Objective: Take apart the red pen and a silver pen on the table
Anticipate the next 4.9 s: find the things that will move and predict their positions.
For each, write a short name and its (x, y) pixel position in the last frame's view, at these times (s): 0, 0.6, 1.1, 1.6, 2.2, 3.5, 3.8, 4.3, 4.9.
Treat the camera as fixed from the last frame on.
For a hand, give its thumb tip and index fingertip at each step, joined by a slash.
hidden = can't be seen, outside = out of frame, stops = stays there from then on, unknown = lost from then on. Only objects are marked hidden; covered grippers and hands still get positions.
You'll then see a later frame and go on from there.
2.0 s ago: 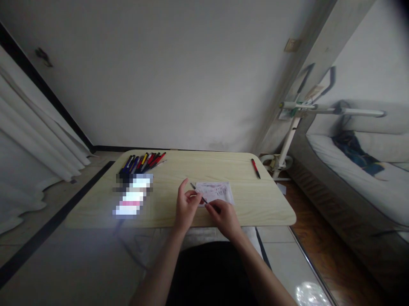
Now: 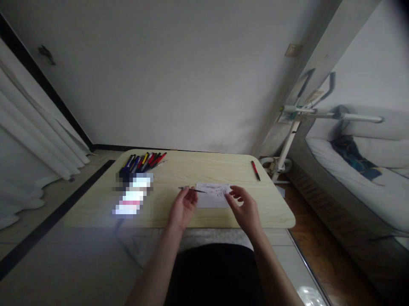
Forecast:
silver pen: (191, 190) (183, 185) (183, 187) (183, 187) (183, 188) (186, 187) (186, 188) (190, 187) (194, 191)
left hand: (189, 190)/(189, 188) (178, 188)/(180, 185) (179, 189)/(180, 186) (180, 189)/(181, 187) (180, 189)/(181, 187) (183, 188)/(183, 187) (183, 188)/(184, 187) (188, 189)/(188, 186) (195, 191)/(193, 190)
right hand: (228, 197)/(231, 189) (203, 205)/(200, 204) (197, 204)/(195, 204) (196, 206)/(195, 209) (198, 207)/(199, 212) (205, 217)/(203, 218) (207, 218)/(206, 219) (220, 198)/(220, 198) (222, 196)/(222, 197)

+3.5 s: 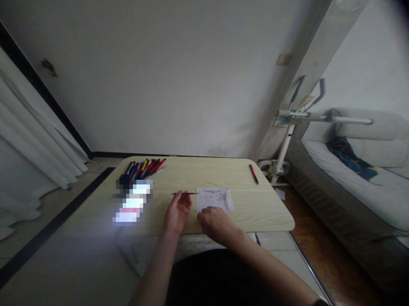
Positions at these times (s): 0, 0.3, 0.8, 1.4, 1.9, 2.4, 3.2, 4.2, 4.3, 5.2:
silver pen: (185, 193) (185, 194) (189, 192) (193, 196) (196, 197) (196, 198) (197, 199) (195, 198) (195, 199) (192, 195)
left hand: (182, 194)/(182, 193) (182, 194)/(183, 193) (187, 194)/(187, 192) (194, 197)/(192, 196) (195, 198)/(193, 196) (195, 198)/(193, 197) (197, 200)/(197, 196) (195, 198)/(196, 196) (194, 198)/(195, 196) (189, 195)/(190, 193)
right hand: (204, 222)/(203, 224) (207, 223)/(205, 225) (218, 202)/(219, 203) (221, 201)/(221, 201) (221, 201)/(220, 201) (218, 202)/(219, 202) (217, 203)/(217, 204) (219, 207)/(220, 203) (223, 206)/(223, 204) (227, 203)/(231, 204)

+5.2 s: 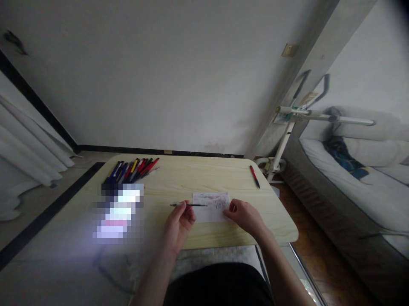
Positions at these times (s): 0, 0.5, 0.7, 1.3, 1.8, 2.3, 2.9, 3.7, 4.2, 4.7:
right hand: (227, 211)/(232, 213) (234, 203)/(234, 204) (235, 203)/(236, 200) (244, 199)/(237, 200) (241, 200)/(237, 203) (241, 200)/(237, 203) (242, 202)/(236, 205) (241, 201)/(236, 206) (238, 202)/(235, 207) (237, 203)/(234, 207)

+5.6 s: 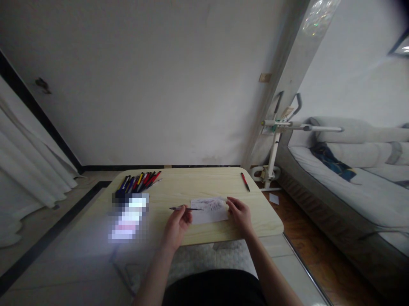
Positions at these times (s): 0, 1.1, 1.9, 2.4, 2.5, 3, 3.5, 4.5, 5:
silver pen: (186, 208) (190, 210) (192, 211) (194, 212) stops
left hand: (186, 208)/(186, 207) (187, 209)/(187, 209) (190, 210)/(190, 209) (193, 212)/(195, 211) stops
right hand: (229, 202)/(227, 199) (219, 213)/(218, 210) (217, 214)/(217, 211) (216, 215)/(215, 212) (215, 216)/(214, 212) (214, 218)/(214, 214) (213, 218)/(214, 215) (213, 221)/(212, 218) (214, 217)/(212, 224)

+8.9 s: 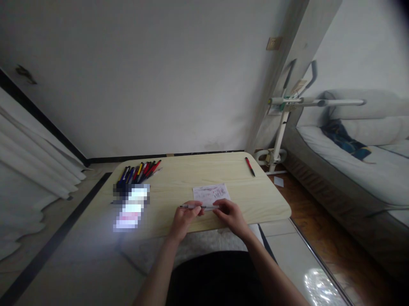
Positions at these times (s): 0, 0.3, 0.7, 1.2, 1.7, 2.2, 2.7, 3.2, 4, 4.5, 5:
right hand: (215, 211)/(214, 206) (216, 210)/(216, 203) (217, 207)/(216, 204) (218, 206)/(216, 214) (215, 210)/(213, 208) (216, 208)/(216, 217) (214, 212)/(212, 209) (214, 211)/(214, 218) (213, 211)/(212, 213) (214, 210)/(215, 219) (214, 211)/(217, 221)

